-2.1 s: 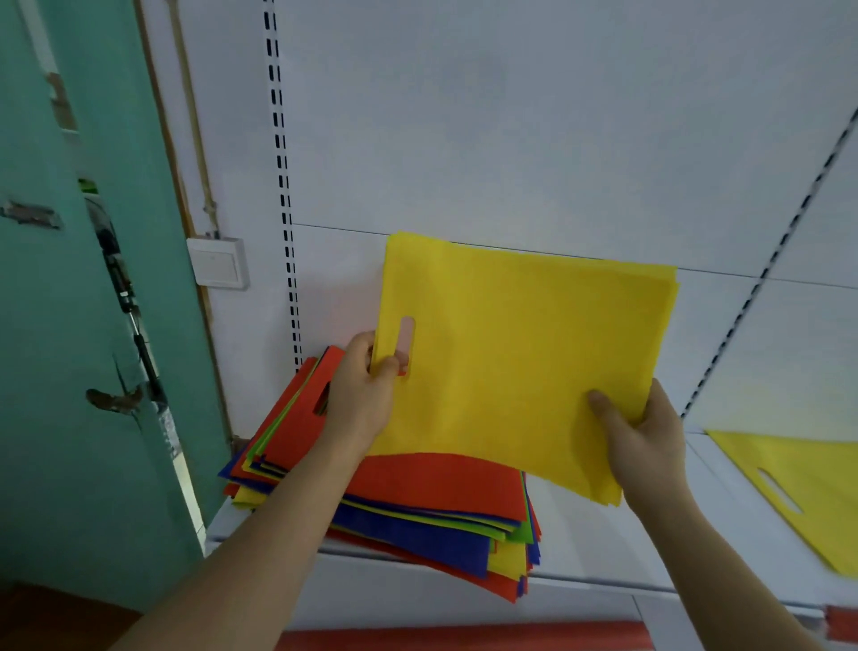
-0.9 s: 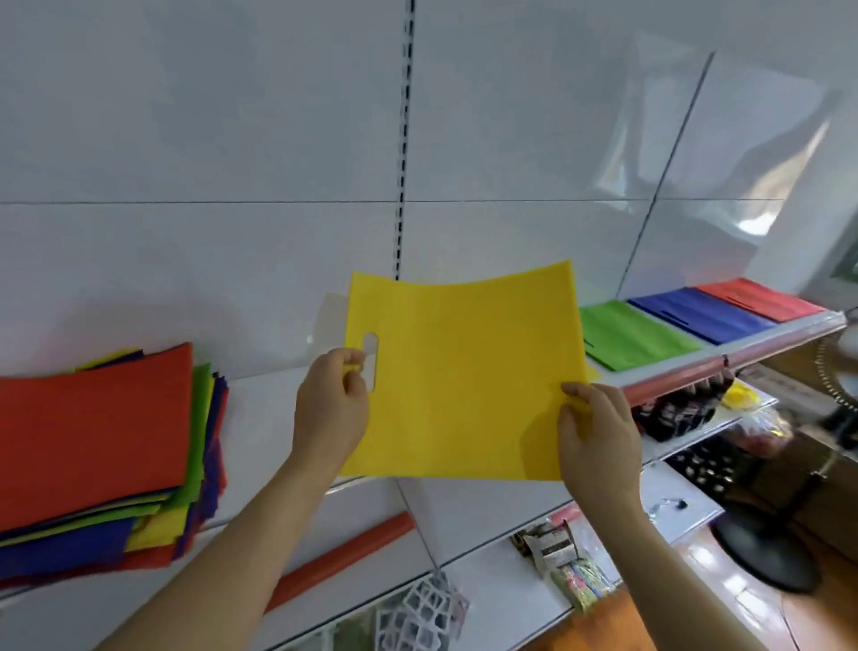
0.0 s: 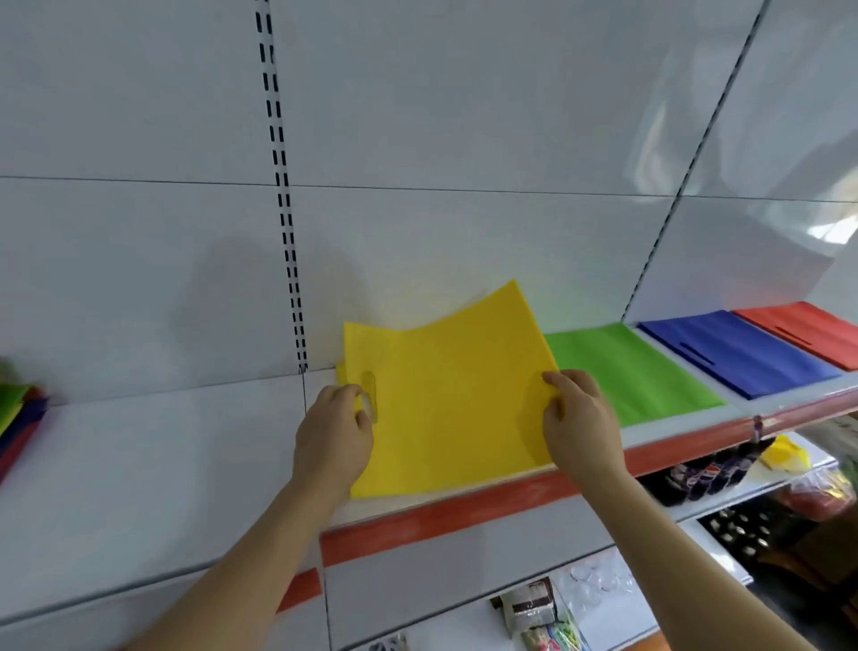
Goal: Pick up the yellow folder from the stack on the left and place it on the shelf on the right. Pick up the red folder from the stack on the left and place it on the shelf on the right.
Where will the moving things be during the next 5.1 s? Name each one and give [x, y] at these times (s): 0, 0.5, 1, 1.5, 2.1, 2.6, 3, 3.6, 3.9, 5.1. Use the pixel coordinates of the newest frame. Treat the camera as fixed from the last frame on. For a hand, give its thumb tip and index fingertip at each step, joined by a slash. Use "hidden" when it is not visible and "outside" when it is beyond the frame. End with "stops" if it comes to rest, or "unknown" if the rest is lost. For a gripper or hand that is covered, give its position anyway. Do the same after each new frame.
yellow bag-like folder: [449, 400] [464, 397] [467, 399] outside stops
left hand: [358, 413]/[357, 391] [362, 423]/[350, 421] [385, 431]/[349, 431] [334, 439]/[285, 413] outside outside outside outside outside outside
right hand: [561, 409]/[549, 382] [521, 414]/[520, 390] [508, 413]/[510, 413] [446, 425]/[452, 387] [90, 595]/[145, 501] outside outside outside outside outside

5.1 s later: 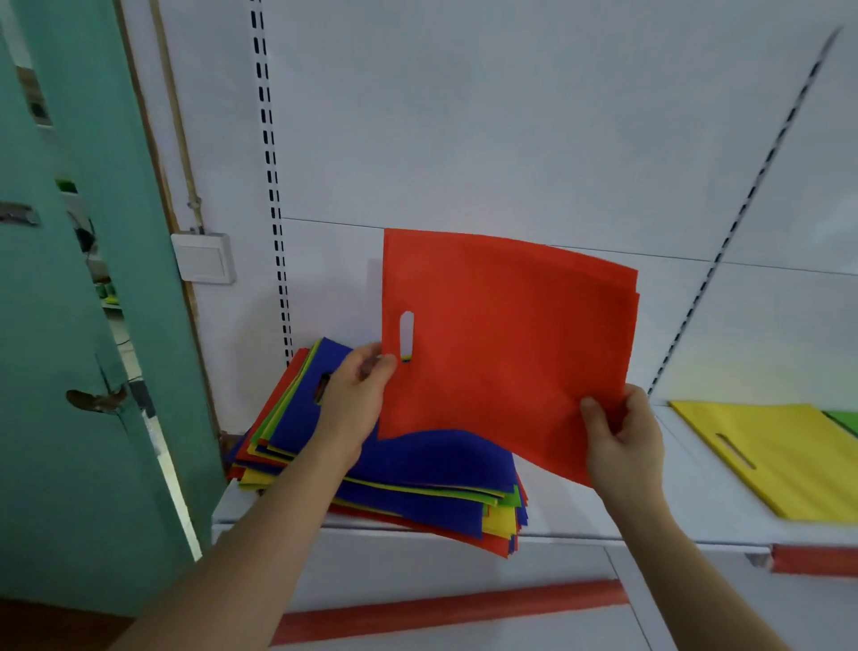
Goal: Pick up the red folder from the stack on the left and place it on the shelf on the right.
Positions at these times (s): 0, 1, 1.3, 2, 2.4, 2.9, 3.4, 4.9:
red bag-like folder: [507, 349] outside outside outside outside outside outside outside
left hand: [390, 358]/[388, 344] [708, 429]/[715, 397] outside outside outside outside outside outside
right hand: [589, 404]/[595, 402] outside outside outside outside outside outside outside

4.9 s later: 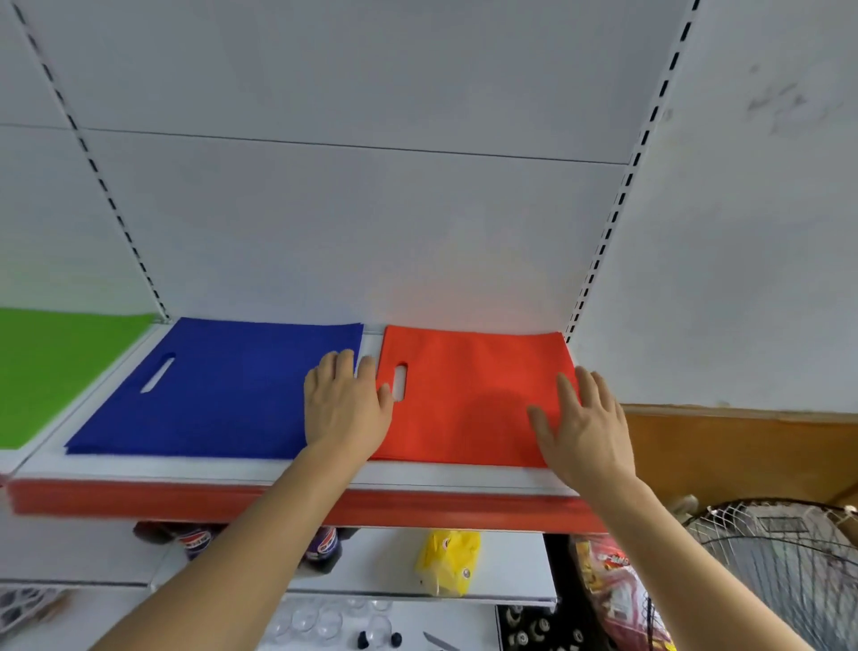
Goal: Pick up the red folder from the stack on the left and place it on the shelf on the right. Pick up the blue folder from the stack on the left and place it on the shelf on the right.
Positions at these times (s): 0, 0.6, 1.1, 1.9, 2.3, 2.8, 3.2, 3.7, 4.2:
left hand: [383, 387]/[364, 366] [130, 442]/[90, 403] outside outside outside outside outside outside outside
right hand: [534, 409]/[563, 378] [254, 440]/[299, 386] outside outside outside outside outside outside outside

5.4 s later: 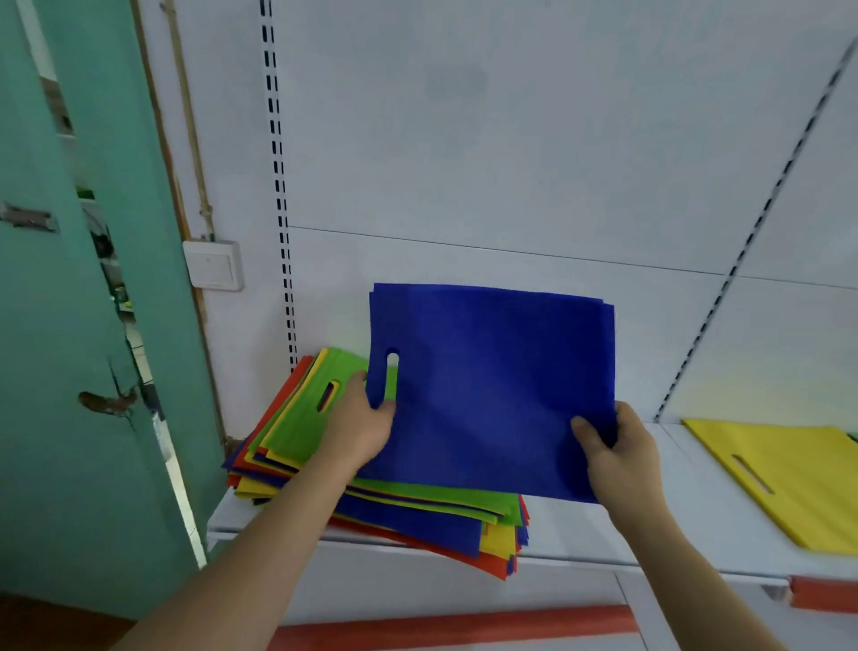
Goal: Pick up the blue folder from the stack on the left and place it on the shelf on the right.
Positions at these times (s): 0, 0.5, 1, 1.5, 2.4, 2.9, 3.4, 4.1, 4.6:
blue bag-like folder: [492, 389] [500, 378] [649, 438] outside outside outside outside outside outside
left hand: [389, 400]/[380, 378] [388, 386]/[397, 379] [511, 408]/[525, 372] outside outside outside outside outside outside
right hand: [581, 423]/[586, 419] [584, 447]/[583, 438] [805, 567]/[831, 515] outside outside outside outside outside outside

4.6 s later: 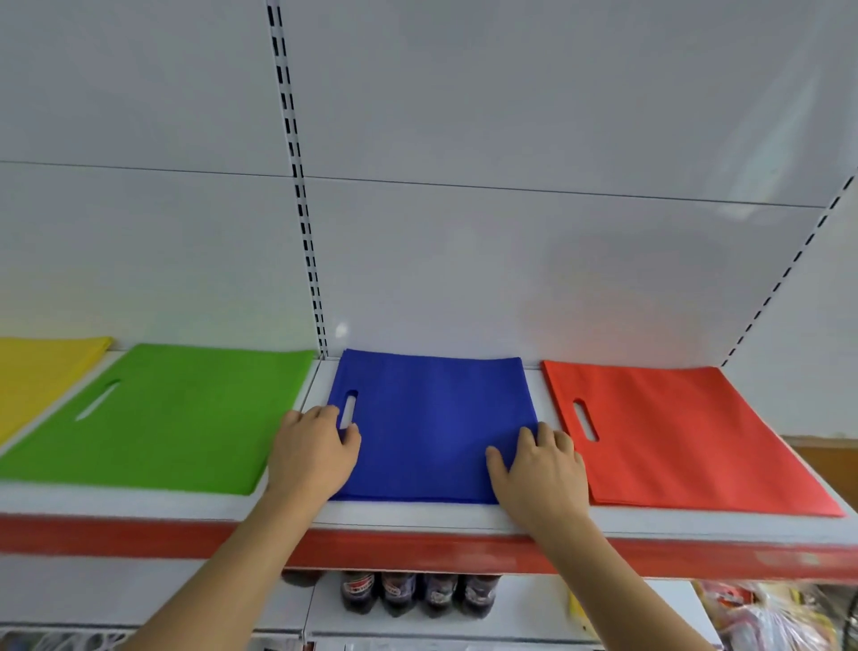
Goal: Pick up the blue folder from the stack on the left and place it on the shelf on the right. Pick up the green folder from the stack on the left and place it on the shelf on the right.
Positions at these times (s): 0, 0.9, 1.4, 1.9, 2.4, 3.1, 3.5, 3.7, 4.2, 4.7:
blue bag-like folder: [432, 425] [460, 414] stops
left hand: [352, 427]/[336, 424] [119, 485]/[83, 444] outside outside outside outside outside outside outside outside
right hand: [494, 451]/[521, 453] [254, 479]/[300, 419] outside outside outside outside outside outside outside outside

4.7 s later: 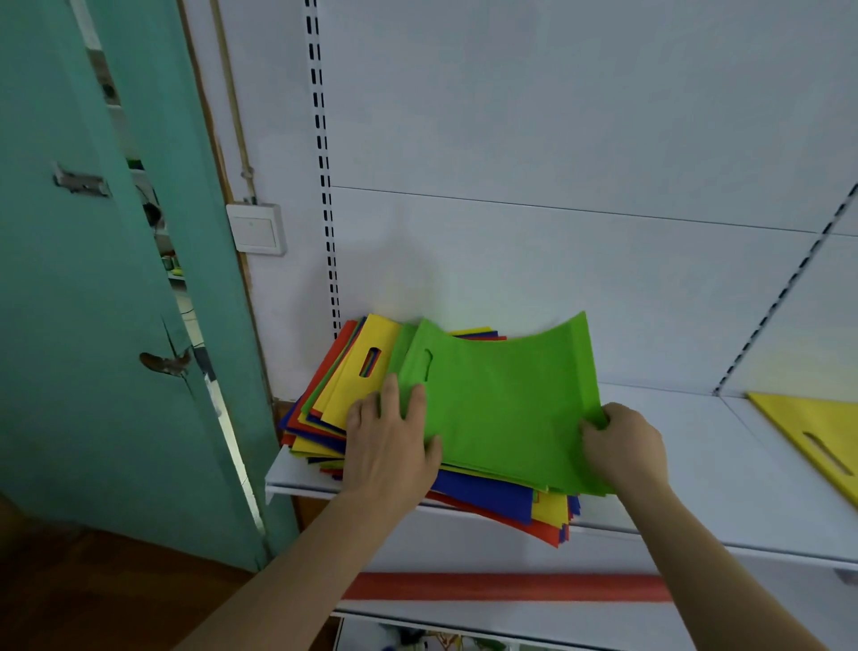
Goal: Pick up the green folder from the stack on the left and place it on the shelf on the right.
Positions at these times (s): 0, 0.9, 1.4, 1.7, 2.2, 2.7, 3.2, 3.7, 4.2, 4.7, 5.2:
green bag-like folder: [507, 405] [587, 324] [633, 365] [857, 467] outside outside outside outside outside outside outside
left hand: [439, 437]/[415, 390] [443, 342]/[449, 328] [492, 354]/[498, 357] [662, 406]/[663, 371] outside outside outside outside outside outside outside
right hand: [594, 435]/[597, 440] [681, 409]/[690, 400] [767, 479]/[778, 454] outside outside outside outside outside outside outside outside

